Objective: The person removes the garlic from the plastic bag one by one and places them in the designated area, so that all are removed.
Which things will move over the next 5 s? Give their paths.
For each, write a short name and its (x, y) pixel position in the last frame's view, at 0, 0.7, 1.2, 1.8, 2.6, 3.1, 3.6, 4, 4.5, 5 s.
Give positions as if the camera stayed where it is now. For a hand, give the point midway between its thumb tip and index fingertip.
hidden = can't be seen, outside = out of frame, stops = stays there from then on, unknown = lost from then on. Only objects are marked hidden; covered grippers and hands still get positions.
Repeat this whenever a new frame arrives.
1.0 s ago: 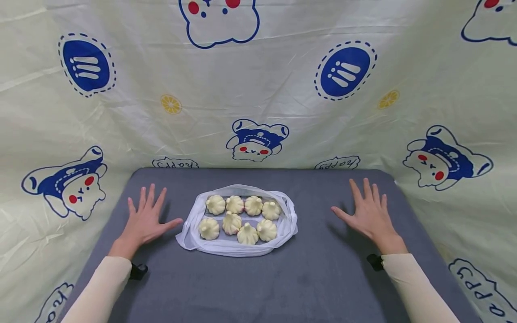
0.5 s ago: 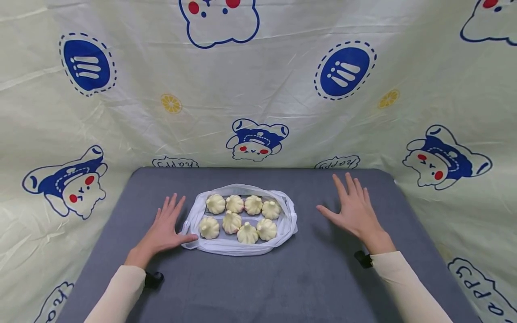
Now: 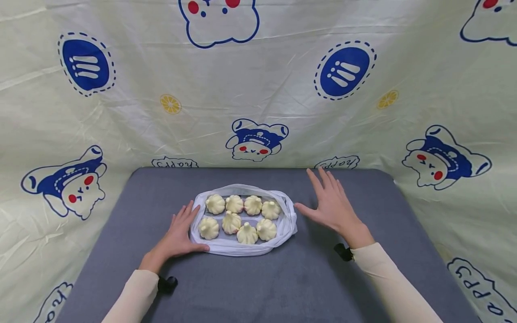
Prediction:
white garlic bulb: (208, 229) (208, 229) (208, 229) (208, 229) (207, 229) (207, 229) (211, 221) (228, 207) (253, 203) (278, 198)
right hand: (310, 187) (260, 198) (229, 213) (212, 225) (218, 222) (217, 223) (220, 217) (239, 205) (264, 203) (289, 199)

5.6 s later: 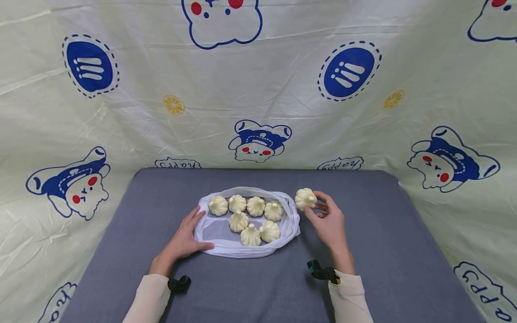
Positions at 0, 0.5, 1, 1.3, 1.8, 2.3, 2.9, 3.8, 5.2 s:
right hand: (317, 199) (320, 199) (319, 199) (319, 198) (320, 198) (321, 198) (323, 197) (313, 193) (273, 217)

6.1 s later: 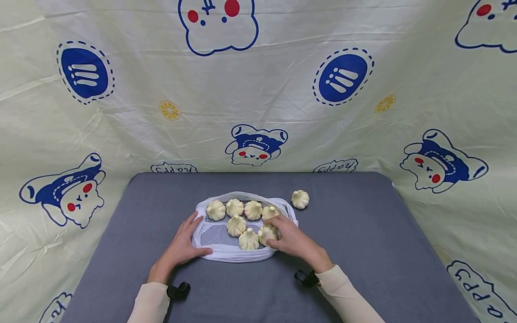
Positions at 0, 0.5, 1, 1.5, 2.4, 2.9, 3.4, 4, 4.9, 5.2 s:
white garlic bulb: (267, 235) (268, 235) (269, 227) (275, 214) (302, 195) (313, 192) (318, 195) (321, 198) (318, 200) (318, 200)
right hand: (274, 231) (274, 231) (277, 224) (285, 211) (313, 192) (323, 189) (329, 191) (332, 194) (328, 197) (327, 196)

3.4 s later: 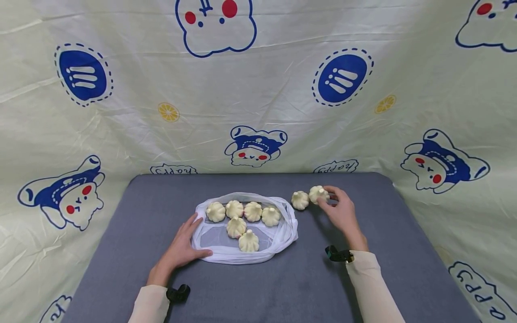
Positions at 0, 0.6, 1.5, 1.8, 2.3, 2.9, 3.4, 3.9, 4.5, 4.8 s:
right hand: (329, 192) (332, 195) (328, 198) (328, 197) (327, 197) (324, 189) (300, 185) (266, 188) (230, 201) (220, 208)

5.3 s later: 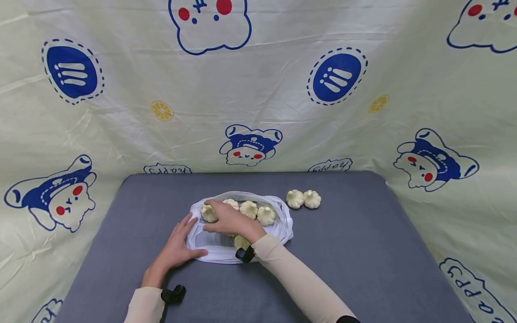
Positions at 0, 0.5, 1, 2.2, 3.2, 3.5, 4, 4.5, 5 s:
white garlic bulb: (210, 213) (206, 215) (204, 217) (207, 217) (230, 210) (236, 211) (258, 206) (285, 202) (293, 202)
right hand: (213, 213) (214, 211) (216, 213) (219, 214) (244, 210) (251, 210) (272, 206) (299, 202) (308, 203)

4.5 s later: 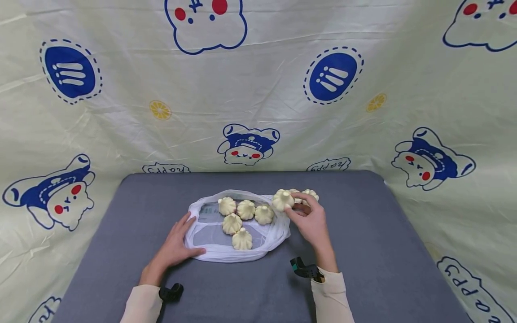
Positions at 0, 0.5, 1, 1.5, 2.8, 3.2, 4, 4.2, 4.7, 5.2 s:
white garlic bulb: (283, 201) (291, 201) (307, 200) (324, 199) (330, 197) (328, 198) stops
right hand: (296, 201) (305, 202) (320, 200) (336, 199) (343, 197) stops

